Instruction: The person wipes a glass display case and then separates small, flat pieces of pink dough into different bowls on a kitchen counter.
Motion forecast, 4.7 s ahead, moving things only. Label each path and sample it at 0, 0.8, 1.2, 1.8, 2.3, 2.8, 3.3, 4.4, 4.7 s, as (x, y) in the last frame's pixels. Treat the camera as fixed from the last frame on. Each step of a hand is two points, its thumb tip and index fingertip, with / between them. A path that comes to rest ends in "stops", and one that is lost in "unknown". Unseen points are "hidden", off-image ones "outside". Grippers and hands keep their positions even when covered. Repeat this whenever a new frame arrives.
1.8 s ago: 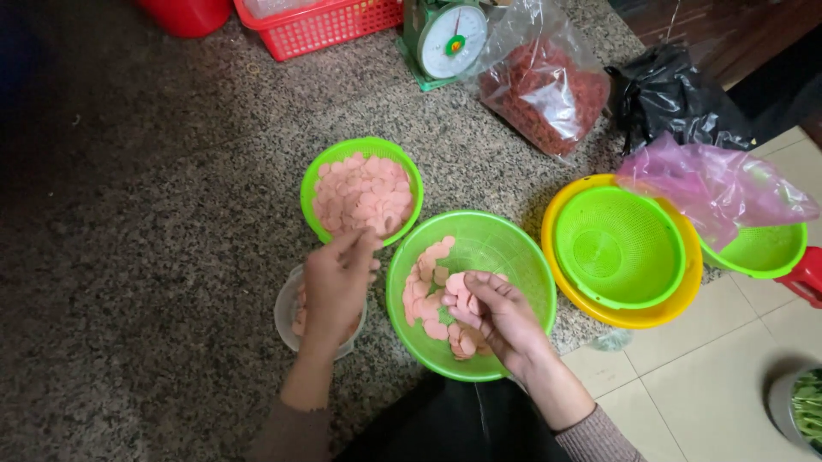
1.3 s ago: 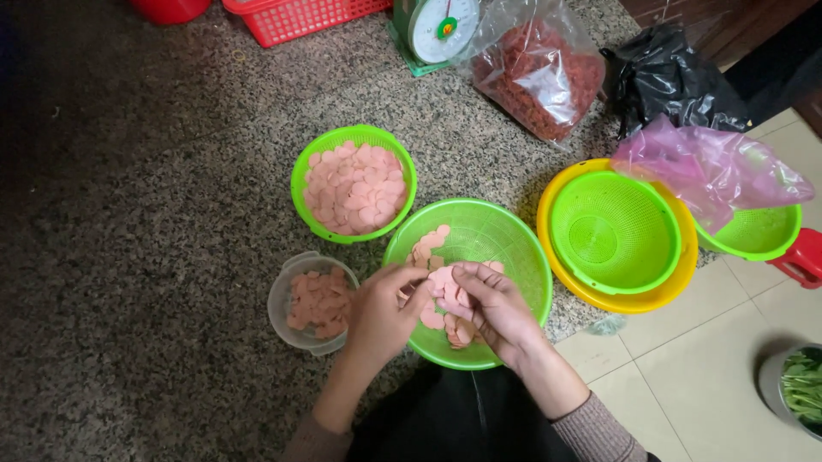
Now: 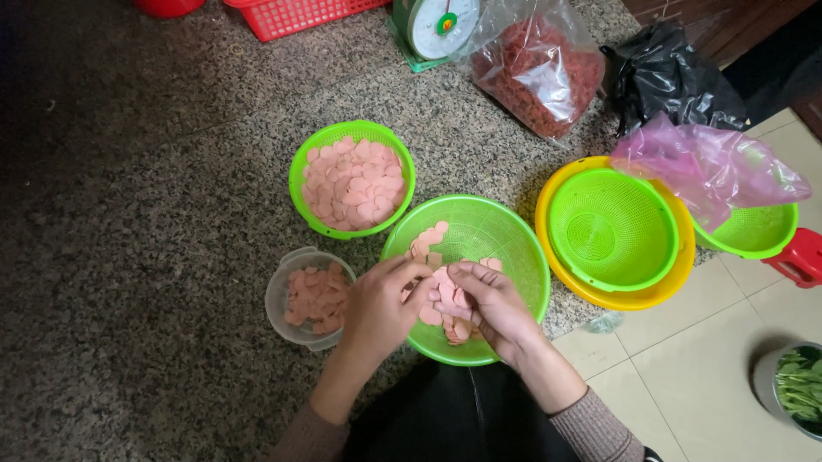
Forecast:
left hand: (434, 281)/(434, 275) (380, 234)/(387, 226) (428, 277)/(433, 262) (359, 220)/(372, 224) (431, 274)/(434, 260) (444, 282)/(443, 277) (366, 200)/(373, 201) (446, 281)/(445, 281) (399, 238)/(404, 229)
right hand: (452, 269)/(442, 272) (455, 264)/(438, 264) (442, 278)/(428, 273) (452, 270)/(445, 265) (466, 256)/(445, 257) (455, 265)/(441, 258) (459, 260)/(446, 264) (454, 264)/(448, 277) (464, 260)/(453, 270)

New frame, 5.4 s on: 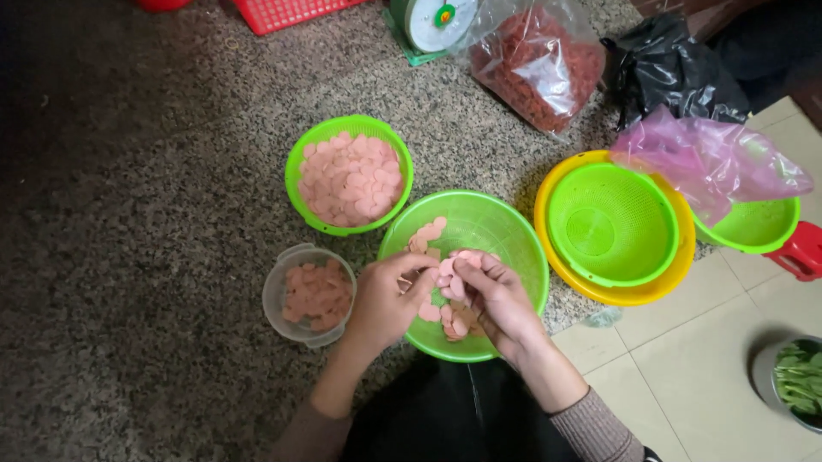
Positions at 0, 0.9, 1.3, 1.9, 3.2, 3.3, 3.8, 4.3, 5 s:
left hand: (436, 271)/(441, 261) (366, 213)/(364, 190) (434, 263)/(438, 250) (393, 228)/(396, 224) (334, 271)/(330, 267) (337, 273)/(332, 269) (365, 283)/(363, 279) (364, 276)/(362, 278) (301, 293)/(274, 273)
right hand: (459, 263)/(449, 257) (454, 260)/(448, 250) (459, 254)/(440, 255) (461, 255)/(446, 259) (462, 255)/(449, 264) (466, 252)/(455, 265) (475, 251)/(466, 267) (468, 254)/(461, 269) (465, 257)/(464, 264)

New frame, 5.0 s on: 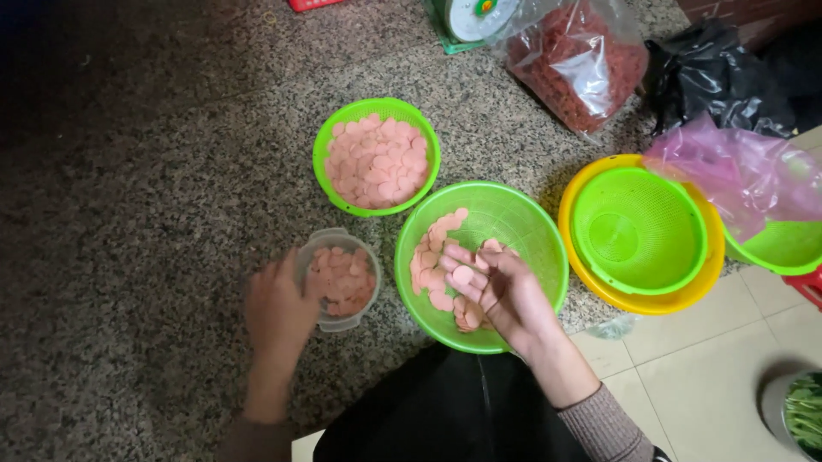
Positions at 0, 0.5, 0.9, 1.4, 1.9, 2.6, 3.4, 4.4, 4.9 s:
left hand: (315, 270)/(290, 248) (454, 277)/(459, 262) (443, 283)/(456, 273) (398, 215)/(400, 203) (458, 269)/(460, 260) (343, 188)/(342, 181) (444, 265)/(443, 260) (445, 266)/(449, 258) (378, 200)/(383, 191)
right hand: (481, 248)/(479, 255) (488, 248)/(477, 249) (478, 252)/(481, 265) (488, 241)/(451, 248) (475, 253)/(478, 268) (475, 252)/(465, 250) (463, 258)/(453, 247) (462, 256)/(451, 253) (461, 260)/(446, 261)

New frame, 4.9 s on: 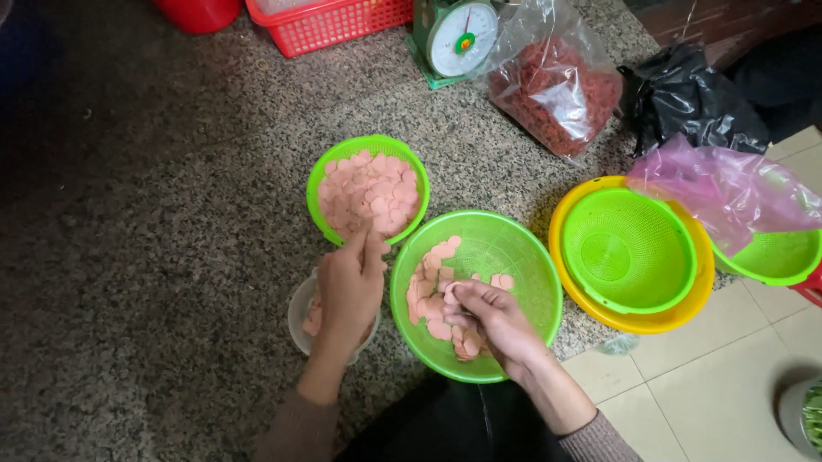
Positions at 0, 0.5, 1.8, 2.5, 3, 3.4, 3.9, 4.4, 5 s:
handful of pink dough pieces: (455, 296) (451, 295) (463, 289) (455, 297) (480, 281) (458, 289) (453, 294) (454, 289) (446, 302)
left hand: (374, 237)/(379, 227) (445, 296)/(447, 280) (392, 244)/(393, 225) (443, 302)/(443, 296) (418, 277)/(419, 274) (408, 273)/(412, 259) (438, 297)/(440, 292) (380, 227)/(390, 256) (439, 302)/(435, 303)
right hand: (459, 290)/(444, 291) (458, 290)/(448, 288) (471, 289)/(466, 287) (463, 292)/(454, 292) (492, 282)/(480, 276) (465, 291)/(456, 283) (463, 291)/(455, 291) (467, 287)/(453, 286) (460, 296)/(444, 299)

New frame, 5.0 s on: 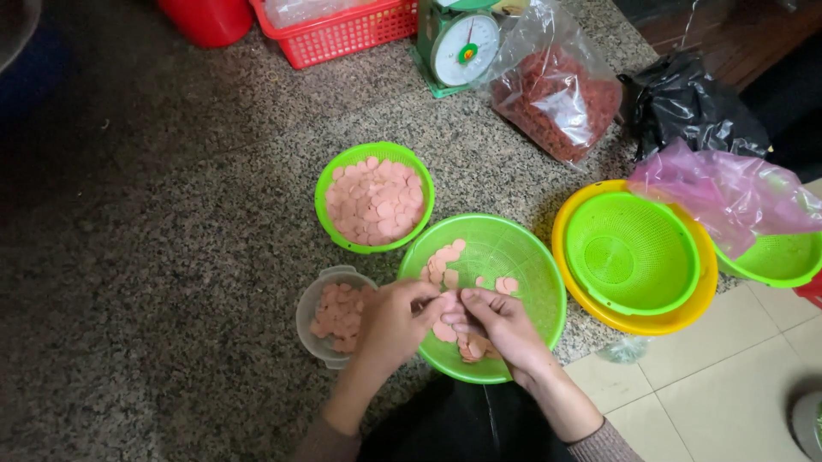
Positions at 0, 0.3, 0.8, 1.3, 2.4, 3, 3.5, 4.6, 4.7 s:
handful of pink dough pieces: (451, 302) (435, 286) (435, 286) (428, 290) (469, 306) (478, 310) (470, 306) (480, 297) (478, 297)
left hand: (444, 300)/(440, 301) (397, 246)/(409, 250) (406, 284)/(394, 272) (410, 292)/(397, 276) (461, 299)/(469, 280) (413, 263)/(418, 264) (373, 244)/(376, 236) (429, 288)/(432, 277) (428, 282)/(429, 270)
right hand: (464, 295)/(449, 298) (469, 289)/(452, 286) (483, 275)/(472, 274) (424, 299)/(440, 252) (468, 304)/(457, 291) (475, 289)/(466, 295) (477, 291)/(460, 280) (473, 288)/(467, 282) (473, 287)/(467, 283)

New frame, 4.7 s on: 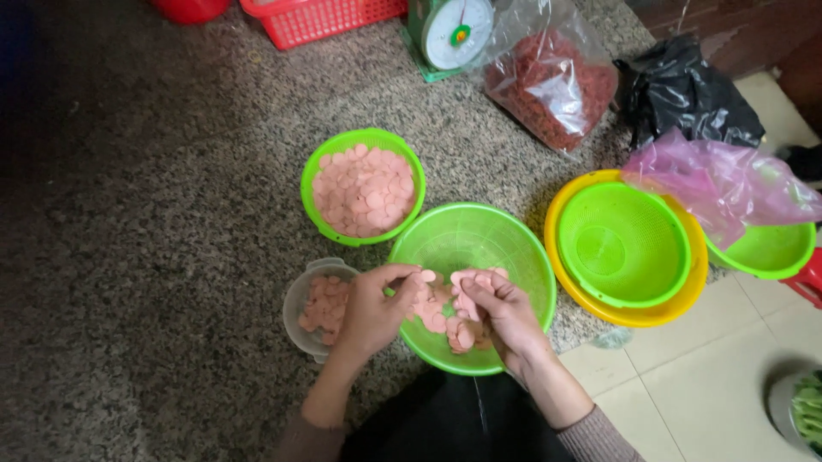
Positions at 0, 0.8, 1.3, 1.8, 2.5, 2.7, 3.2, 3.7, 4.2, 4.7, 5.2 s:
handful of pink dough pieces: (469, 290) (464, 301) (468, 295) (481, 291) (464, 285) (457, 296) (454, 297) (454, 296) (449, 303) (445, 315) (449, 300)
single pink dough disc: (428, 276) (419, 147) (419, 147) hidden hidden hidden hidden hidden hidden hidden hidden
left hand: (417, 275)/(419, 263) (419, 264)/(425, 261) (405, 151)/(401, 162) (424, 154)/(426, 155) (382, 214)/(381, 202) (442, 274)/(454, 253) (439, 283)/(442, 278) (360, 278)/(370, 262) (327, 283)/(329, 273) (429, 298)/(424, 290) (339, 230)/(340, 209)
right hand: (464, 280)/(457, 275) (452, 293)/(444, 285) (472, 284)/(458, 271) (482, 276)/(473, 274) (461, 275)/(454, 268) (459, 280)/(446, 275) (449, 289)/(441, 282) (452, 282)/(442, 280) (446, 285)/(432, 281) (444, 291)/(428, 287) (454, 282)/(444, 265)

